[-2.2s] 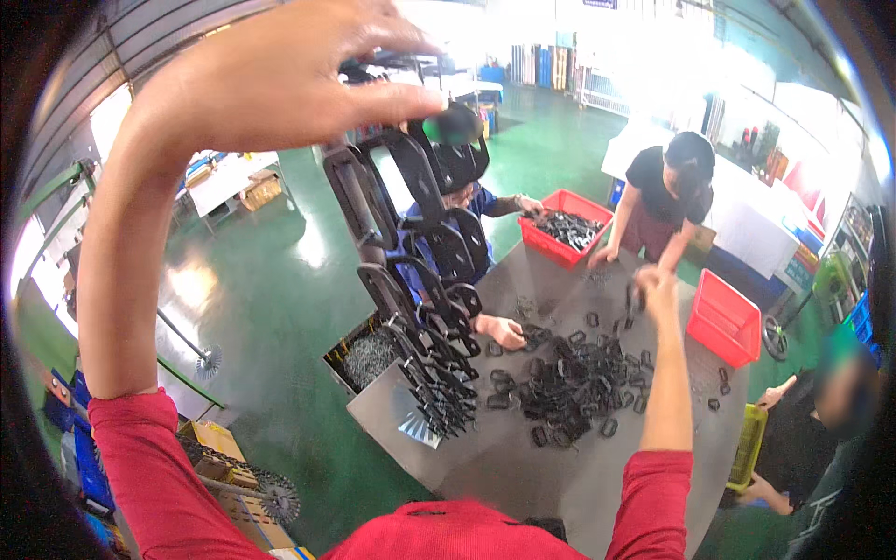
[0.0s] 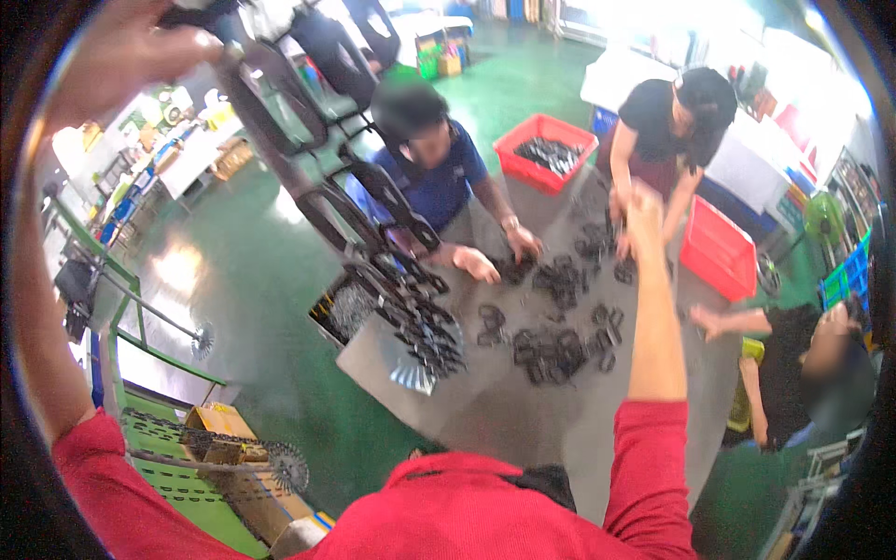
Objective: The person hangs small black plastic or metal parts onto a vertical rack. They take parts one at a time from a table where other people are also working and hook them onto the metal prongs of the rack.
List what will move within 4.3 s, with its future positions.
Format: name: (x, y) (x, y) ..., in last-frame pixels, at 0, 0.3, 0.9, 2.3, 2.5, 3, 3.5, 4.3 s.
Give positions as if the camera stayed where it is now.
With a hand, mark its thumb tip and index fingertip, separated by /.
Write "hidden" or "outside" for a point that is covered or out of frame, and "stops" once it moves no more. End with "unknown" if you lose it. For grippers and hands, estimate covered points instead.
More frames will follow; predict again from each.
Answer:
metal pole rack with pronged discs: (325, 224) (292, 184) (265, 155) (273, 162) (259, 167) (274, 159) (267, 180) (255, 176)
chain of black loop parts: (624, 259) (669, 259) hidden hidden hidden hidden hidden hidden
chain of black loop parts: hidden (425, 148) (431, 123) hidden hidden hidden hidden hidden
chain of black loop parts: hidden (396, 189) (397, 173) (401, 177) (417, 173) (427, 175) (658, 199) hidden
chain of black loop parts: (340, 224) (350, 219) (354, 227) (367, 211) (358, 221) (374, 208) (372, 190) (386, 195)
left hand: (182, 27)/outside (192, 44)/outside (202, 35)/outside (226, 31)/outside (216, 34)/outside (212, 27)/outside (202, 21)/outside (178, 41)/outside
right hand: (626, 191)/(621, 198) (592, 200)/(593, 189) outside (510, 59)/(474, 59) outside/(359, 5) outside/(374, 3) (682, 121)/(674, 121) (400, 3)/(380, 0)

